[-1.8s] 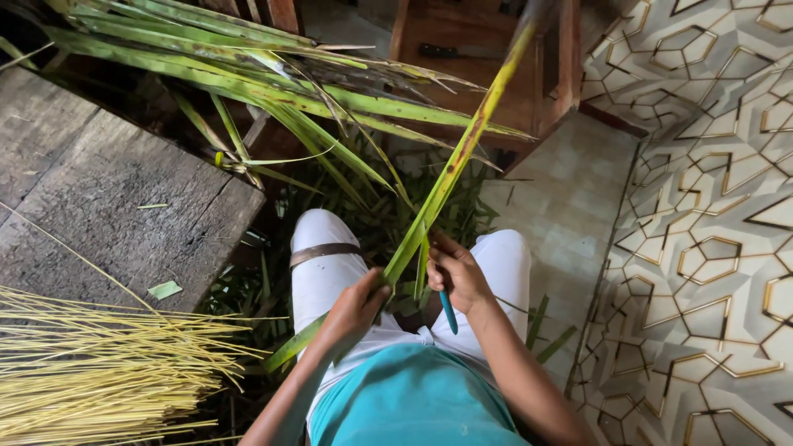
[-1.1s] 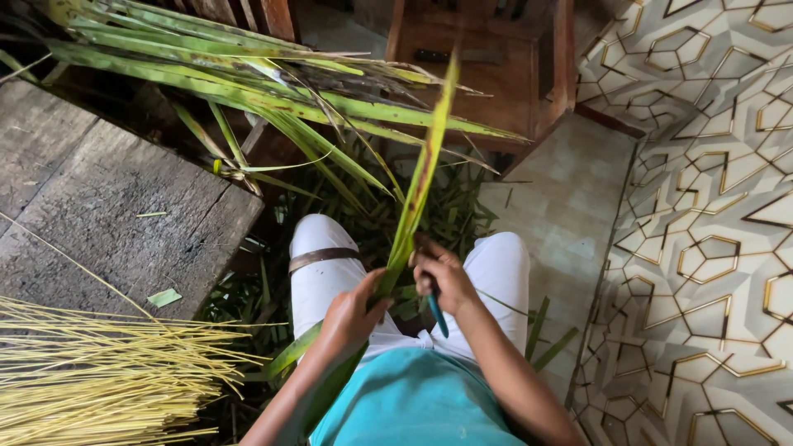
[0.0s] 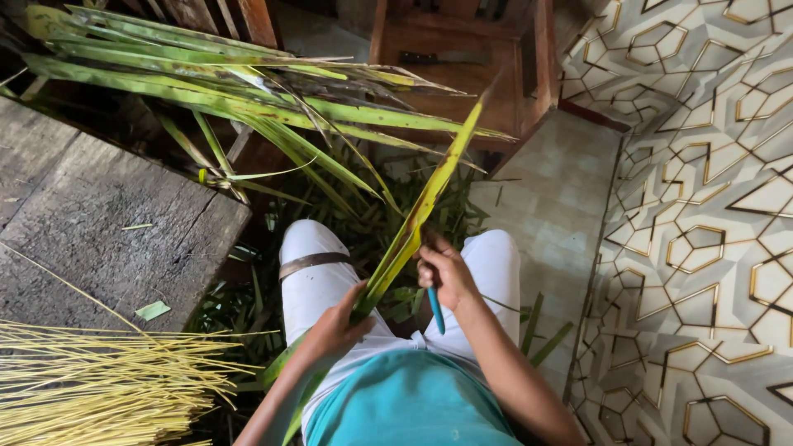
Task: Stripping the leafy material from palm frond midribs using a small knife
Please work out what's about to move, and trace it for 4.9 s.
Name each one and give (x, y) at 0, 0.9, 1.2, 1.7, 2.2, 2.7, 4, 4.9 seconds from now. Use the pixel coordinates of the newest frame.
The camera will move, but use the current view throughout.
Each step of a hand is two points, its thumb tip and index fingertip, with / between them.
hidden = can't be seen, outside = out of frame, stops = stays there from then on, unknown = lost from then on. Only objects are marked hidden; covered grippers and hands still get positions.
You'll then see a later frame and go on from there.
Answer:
small knife with blue handle: (432, 295) (424, 312) (437, 284) (428, 306) (437, 277) (456, 259) (416, 318) (417, 322)
green-yellow palm leaflet with midrib: (379, 282) (386, 270) (378, 294) (384, 278) (374, 299) (346, 289) (371, 278) (375, 283)
left hand: (376, 326)/(371, 283) (404, 286)/(392, 254) (383, 320)/(383, 294) (411, 286)/(401, 247) (378, 322)/(381, 305) (360, 292)/(361, 284) (384, 264)/(380, 274) (391, 258)/(398, 267)
right hand: (421, 247)/(421, 235) (406, 266)/(406, 252) (428, 240)/(430, 221) (415, 260)/(417, 237) (431, 230)/(430, 216) (456, 214)/(457, 211) (391, 280)/(394, 281) (401, 276)/(397, 268)

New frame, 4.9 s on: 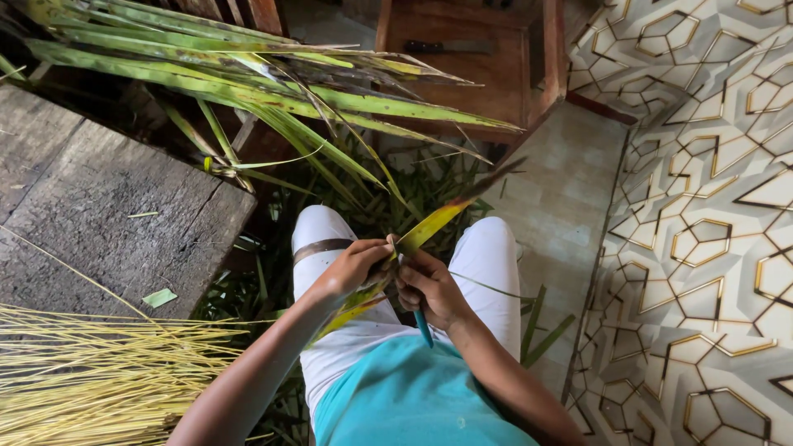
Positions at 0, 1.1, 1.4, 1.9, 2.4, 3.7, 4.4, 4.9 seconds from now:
small knife with blue handle: (418, 313) (422, 317) (426, 309) (433, 305) (451, 254) (447, 277) (434, 311) (439, 306)
green-yellow palm leaflet with midrib: (375, 275) (377, 274) (375, 281) (371, 288) (351, 304) (358, 301) (363, 273) (369, 282)
left hand: (391, 250)/(398, 260) (395, 264)/(393, 268) (391, 274)/(393, 259) (387, 282)/(390, 272) (360, 310)/(365, 296) (371, 302)/(375, 286) (383, 270)/(387, 279) (388, 280)/(393, 299)
right hand: (401, 268)/(397, 260) (408, 269)/(400, 257) (414, 256)/(406, 239) (416, 255)/(412, 242) (451, 216)/(445, 191) (432, 233)/(425, 209) (409, 272)/(405, 251) (419, 265)/(412, 241)

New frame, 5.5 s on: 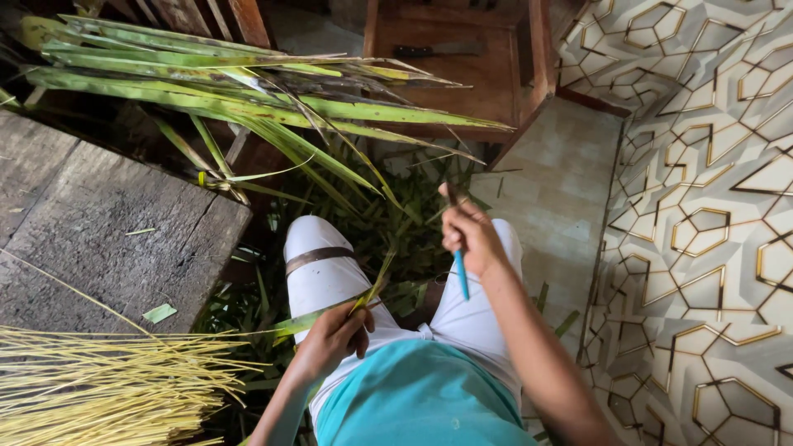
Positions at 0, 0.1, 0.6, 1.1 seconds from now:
small knife with blue handle: (458, 253) (463, 254) (432, 317) (482, 263)
green-yellow palm leaflet with midrib: (351, 307) (348, 306) (370, 295) (338, 301)
left hand: (361, 313)/(370, 330) (358, 310)/(369, 326) (381, 297)/(382, 267) (345, 299)/(339, 271)
right hand: (448, 213)/(442, 188) (454, 213)/(447, 189) (409, 282)/(396, 258) (472, 220)/(465, 195)

